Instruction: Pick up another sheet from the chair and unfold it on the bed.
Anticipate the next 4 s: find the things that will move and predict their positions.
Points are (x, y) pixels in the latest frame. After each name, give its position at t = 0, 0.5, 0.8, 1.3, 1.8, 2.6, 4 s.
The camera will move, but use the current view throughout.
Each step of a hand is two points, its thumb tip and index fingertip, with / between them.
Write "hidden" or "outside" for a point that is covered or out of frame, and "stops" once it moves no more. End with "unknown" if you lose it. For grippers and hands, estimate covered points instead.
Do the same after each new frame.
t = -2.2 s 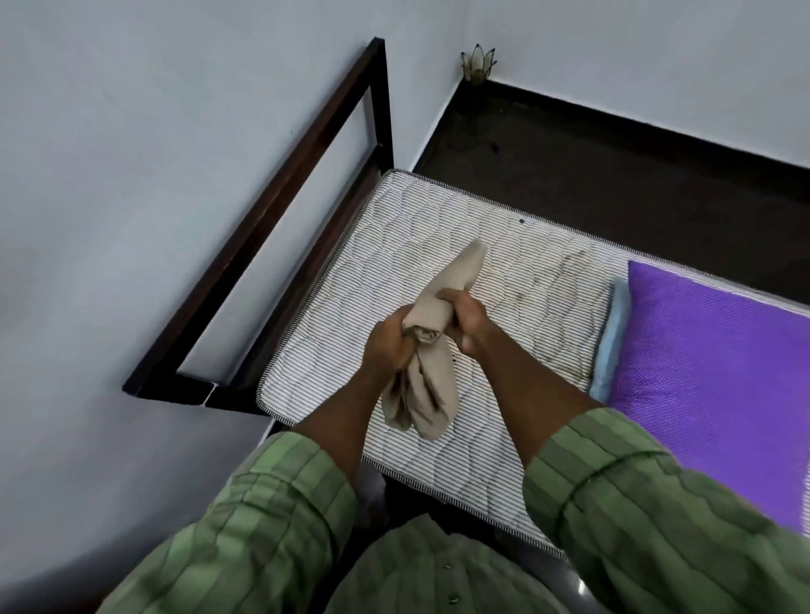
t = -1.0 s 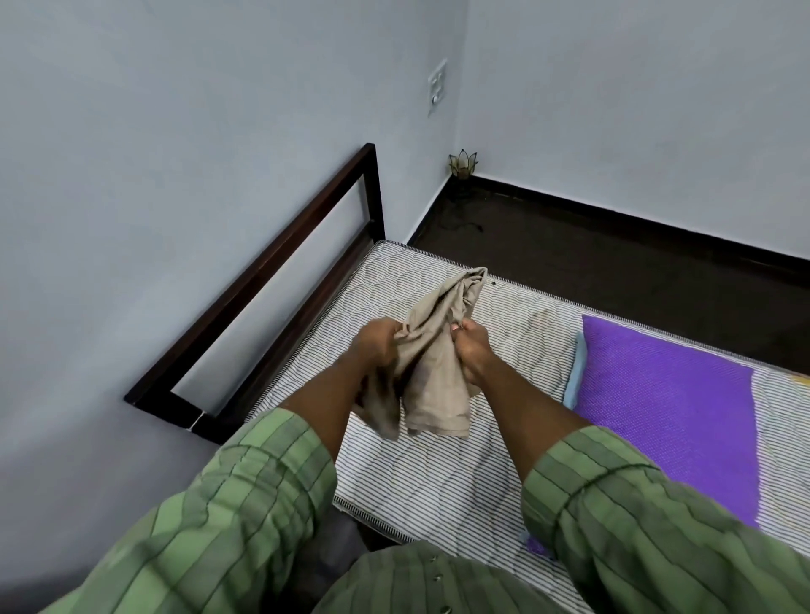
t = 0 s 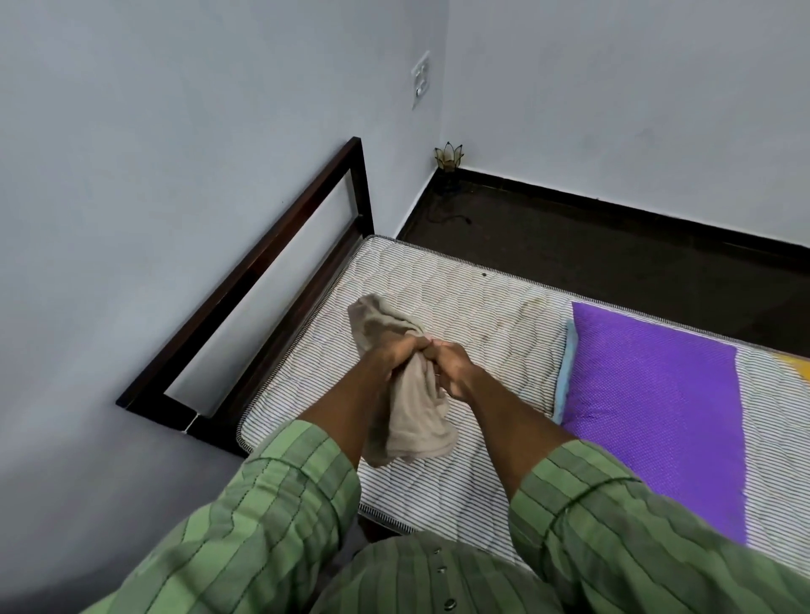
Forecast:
beige sheet: (408, 386) (395, 391) (392, 386) (390, 367) (394, 345) (407, 367) (430, 356)
left hand: (430, 338)/(421, 350) (413, 345)/(405, 358) (385, 330)/(395, 346) (346, 327)/(357, 345) (332, 327)/(333, 319) (363, 356)/(358, 341) (389, 264)/(394, 265)
right hand: (423, 358)/(413, 354) (397, 369)/(396, 364) (394, 363)/(390, 359) (407, 347)/(421, 342) (471, 290)/(466, 292) (462, 301)/(450, 302) (469, 354)/(480, 362)

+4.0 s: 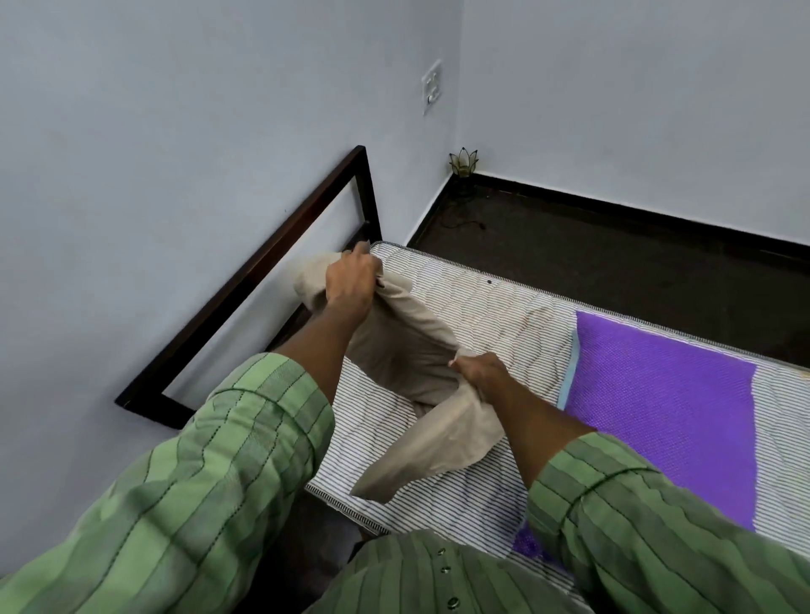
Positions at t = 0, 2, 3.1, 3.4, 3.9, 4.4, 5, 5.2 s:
beige sheet: (411, 365) (406, 332) (339, 453) (346, 436) (371, 379) (374, 375) (389, 371) (389, 376)
left hand: (371, 272)/(376, 273) (369, 377)/(368, 392) (236, 577)/(212, 549) (253, 567)/(255, 560) (298, 475)/(303, 463) (311, 457)/(306, 450) (344, 499)/(341, 491) (340, 491)/(335, 484)
right hand: (451, 364)/(464, 372) (381, 357)/(379, 363) outside (301, 599)/(324, 584) (338, 478)/(340, 472) (316, 438)/(327, 445) (370, 452)/(365, 454) (373, 451)/(369, 455)

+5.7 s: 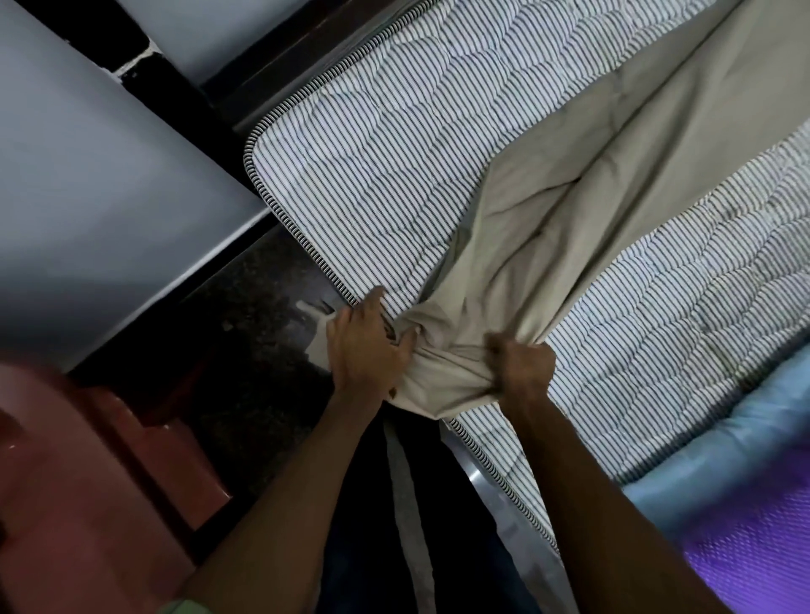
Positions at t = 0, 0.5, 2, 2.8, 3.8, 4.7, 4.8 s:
beige sheet: (595, 190) (606, 186) (598, 219) (589, 216) (595, 223) (591, 240) (591, 241)
left hand: (410, 333)/(384, 300) (465, 388)/(461, 375) (404, 242)/(410, 264) (434, 304)/(441, 291) (463, 343)/(418, 300) (393, 277)/(397, 285) (387, 277)/(403, 289)
right hand: (481, 337)/(499, 350) (468, 318)/(481, 319) (519, 366)/(540, 361) (503, 352)/(540, 304) (535, 344)/(533, 332) (513, 340)/(522, 348) (509, 338)/(520, 349)

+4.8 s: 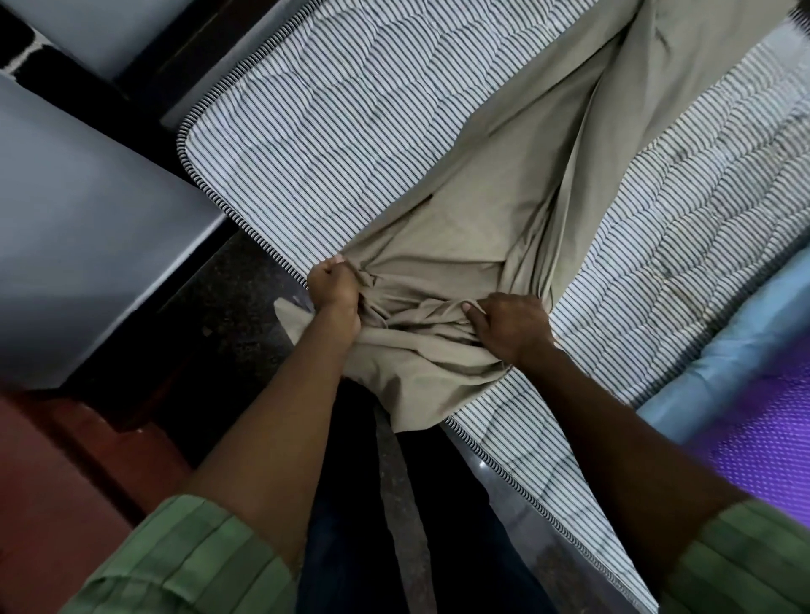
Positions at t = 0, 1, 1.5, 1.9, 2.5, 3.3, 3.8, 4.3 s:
beige sheet: (532, 196) (561, 241) (503, 214) (481, 219) (454, 210) (456, 207) (476, 176) (501, 161)
left hand: (336, 257)/(353, 268) (393, 294)/(435, 321) (331, 281)/(329, 289) (361, 319)/(364, 339) (262, 224)/(249, 221) (219, 198)/(231, 194) (344, 235)/(348, 186) (404, 159)/(416, 137)
right hand: (464, 304)/(480, 315) (427, 271)/(417, 267) (493, 308)/(521, 329) (385, 322)/(390, 331) (458, 354)/(464, 351) (429, 361)/(447, 361) (497, 241)/(504, 267) (529, 176)/(503, 177)

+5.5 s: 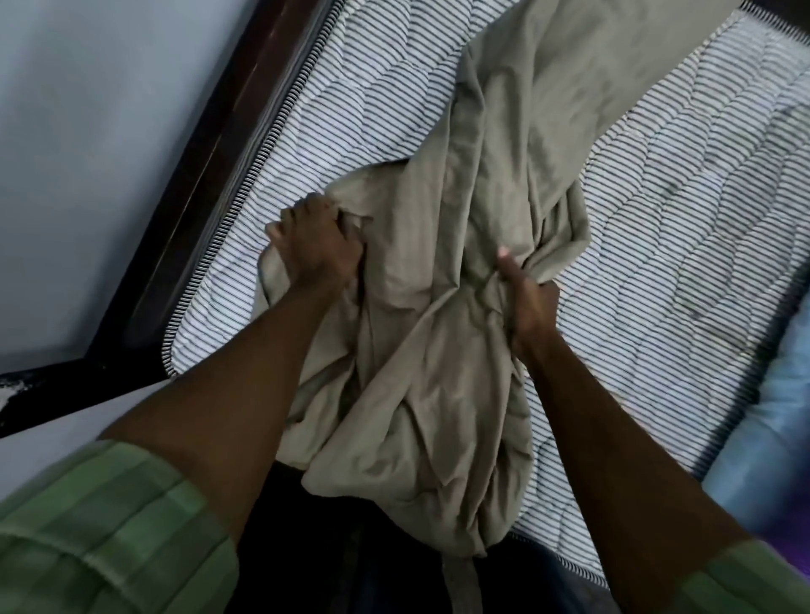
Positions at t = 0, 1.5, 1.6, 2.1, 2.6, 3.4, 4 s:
beige sheet: (462, 260) (461, 258) (463, 260) (470, 270) (483, 277) (493, 285) (508, 263)
left hand: (346, 224)/(325, 218) (354, 218)/(345, 195) (355, 220)/(354, 202) (432, 228)/(394, 222) (348, 198)/(344, 200) (482, 238)/(485, 200) (434, 162)/(421, 154)
right hand: (495, 252)/(509, 258) (512, 264)/(530, 289) (524, 267)/(541, 288) (512, 258)/(523, 263) (596, 284)/(586, 308) (507, 208)/(557, 195) (622, 236)/(635, 240)

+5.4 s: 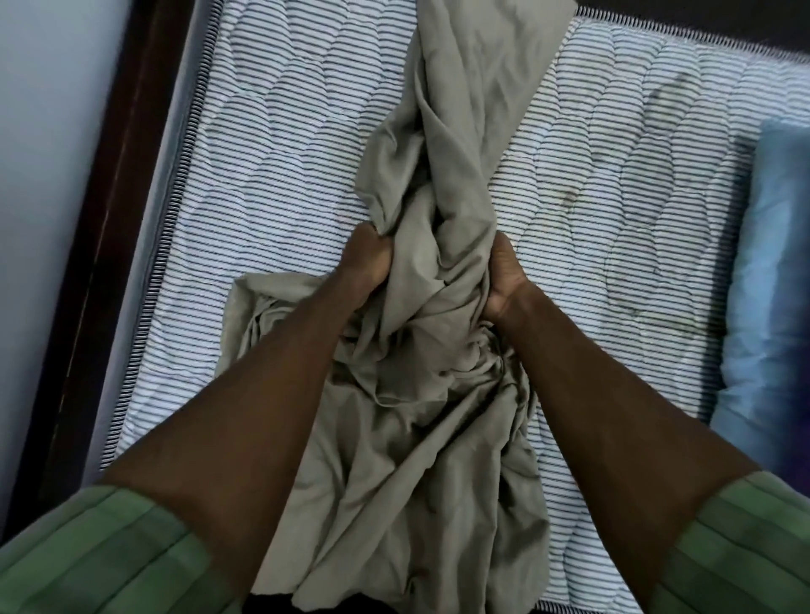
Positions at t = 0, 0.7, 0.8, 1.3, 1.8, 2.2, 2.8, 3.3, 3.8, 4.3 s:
beige sheet: (430, 317) (424, 320) (427, 328) (427, 317) (421, 345) (424, 349) (421, 354) (423, 354) (422, 366) (427, 314)
left hand: (401, 228)/(397, 230) (373, 207)/(391, 238) (404, 243)/(407, 270) (297, 201)/(333, 202) (385, 268)/(356, 222) (417, 248)/(385, 264) (342, 198)/(366, 212) (367, 182)/(390, 200) (393, 220)/(415, 243) (314, 143)/(291, 128)
right hand: (467, 278)/(454, 289) (484, 225)/(457, 236) (468, 238)/(454, 254) (533, 230)/(526, 218) (466, 270)/(447, 277) (453, 235)/(446, 248) (503, 211)/(456, 227) (498, 226)/(498, 219) (499, 207)/(459, 226) (555, 130)/(560, 114)

